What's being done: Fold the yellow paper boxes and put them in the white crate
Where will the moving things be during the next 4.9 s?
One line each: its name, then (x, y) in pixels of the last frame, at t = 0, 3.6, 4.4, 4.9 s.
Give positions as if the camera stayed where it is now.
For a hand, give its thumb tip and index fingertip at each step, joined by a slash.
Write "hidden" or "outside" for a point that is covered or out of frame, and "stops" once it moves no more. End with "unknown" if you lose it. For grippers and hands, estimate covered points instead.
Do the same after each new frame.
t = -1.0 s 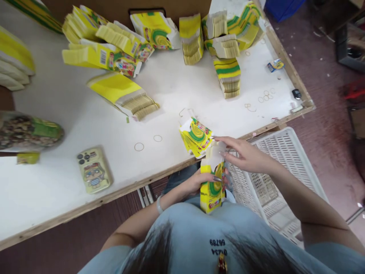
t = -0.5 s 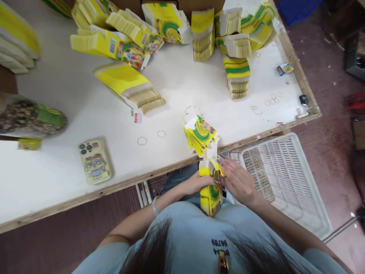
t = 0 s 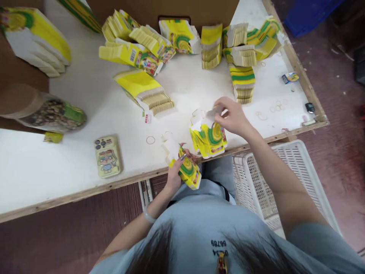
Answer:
stack of flat yellow boxes: (184, 165) outside (197, 190) (225, 169)
right hand: (215, 117)/(212, 112) (226, 204)/(222, 206) (197, 146)/(188, 129) (217, 148)/(219, 129)

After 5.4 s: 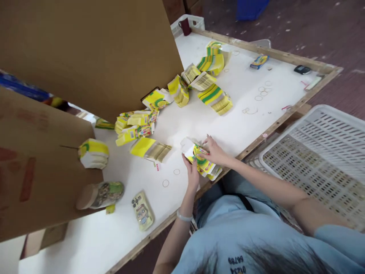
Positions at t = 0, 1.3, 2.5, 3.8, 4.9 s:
stack of flat yellow boxes: (202, 159) (209, 151) stops
yellow paper box: hidden (235, 141) (228, 188) (238, 204) (275, 165)
right hand: (196, 152)/(204, 146) (223, 147)/(224, 145) unknown

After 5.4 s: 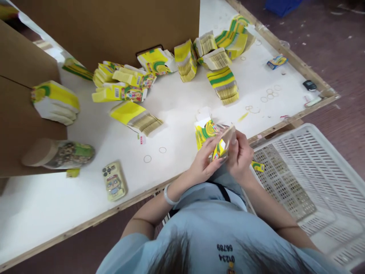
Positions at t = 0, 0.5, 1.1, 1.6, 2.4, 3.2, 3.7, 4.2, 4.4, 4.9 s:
yellow paper box: (222, 145) (215, 169) (210, 192) (209, 190) hidden (270, 152) stops
yellow paper box: hidden hidden hidden hidden (212, 123) (216, 144) (225, 147) (218, 173) (218, 190) (216, 194)
left hand: (223, 163)/(225, 137) (208, 169)/(201, 148) (203, 174)/(212, 166) (205, 176)/(214, 164) (210, 103)/(206, 104) (204, 140)/(208, 139) (225, 166)/(228, 140) (214, 173)/(207, 151) (215, 181)/(215, 174) (213, 177)/(220, 170)
right hand: (232, 143)/(224, 133) (220, 162)/(221, 154) (216, 193)/(209, 175) (214, 186)/(207, 173) (257, 148)/(269, 133) (215, 149)/(216, 133) unknown

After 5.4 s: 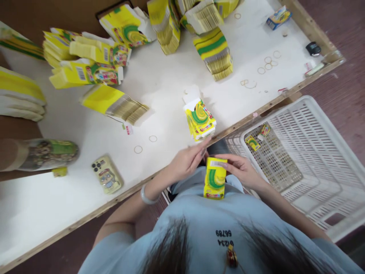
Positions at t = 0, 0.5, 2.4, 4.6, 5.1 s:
yellow paper box: (216, 178) hidden (275, 145) stops
yellow paper box: hidden (200, 105) (211, 175) (264, 142) (264, 142)
yellow paper box: hidden hidden hidden (230, 128) (213, 156)
left hand: (204, 151)/(213, 137) (197, 82)/(190, 84) (200, 160)/(203, 148) (217, 158)/(218, 123) (204, 154)/(198, 132)
right hand: (226, 162)/(218, 156) (277, 134)/(292, 117) (217, 163)/(212, 150) (225, 132)/(216, 119) (216, 148)/(213, 140)

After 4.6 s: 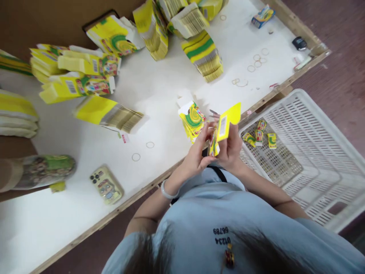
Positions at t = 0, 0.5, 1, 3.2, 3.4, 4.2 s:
yellow paper box: (222, 131) (210, 159) (214, 175) hidden hidden hidden
yellow paper box: hidden hidden hidden (189, 116) (189, 115) (182, 103)
left hand: (213, 161)/(210, 126) (201, 158)/(193, 137) (205, 168)/(205, 149) (184, 101)/(179, 95) (183, 99)/(178, 95) (161, 81)/(166, 86)
right hand: (218, 136)/(209, 122) (212, 151)/(209, 142) unknown

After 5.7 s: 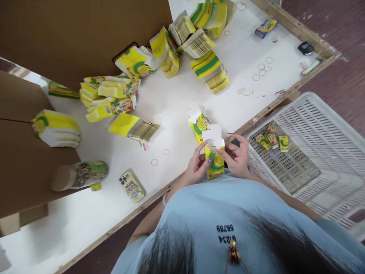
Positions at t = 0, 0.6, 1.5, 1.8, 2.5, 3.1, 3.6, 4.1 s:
yellow paper box: (215, 158) (218, 164) (290, 139) stops
yellow paper box: hidden hidden (201, 123) (202, 116) (224, 127) (214, 152) (213, 162) (214, 162)
left hand: (211, 160)/(208, 143) (207, 154)/(214, 147) (197, 110)/(190, 105) (191, 99)/(192, 98) (217, 147)/(211, 120) (208, 148)/(205, 134) (207, 154)/(207, 142) (209, 152)/(211, 141)
right hand: (218, 151)/(224, 136) (219, 166)/(214, 150) (277, 128)/(292, 114) (235, 129)/(242, 109) (220, 134)/(215, 122) unknown

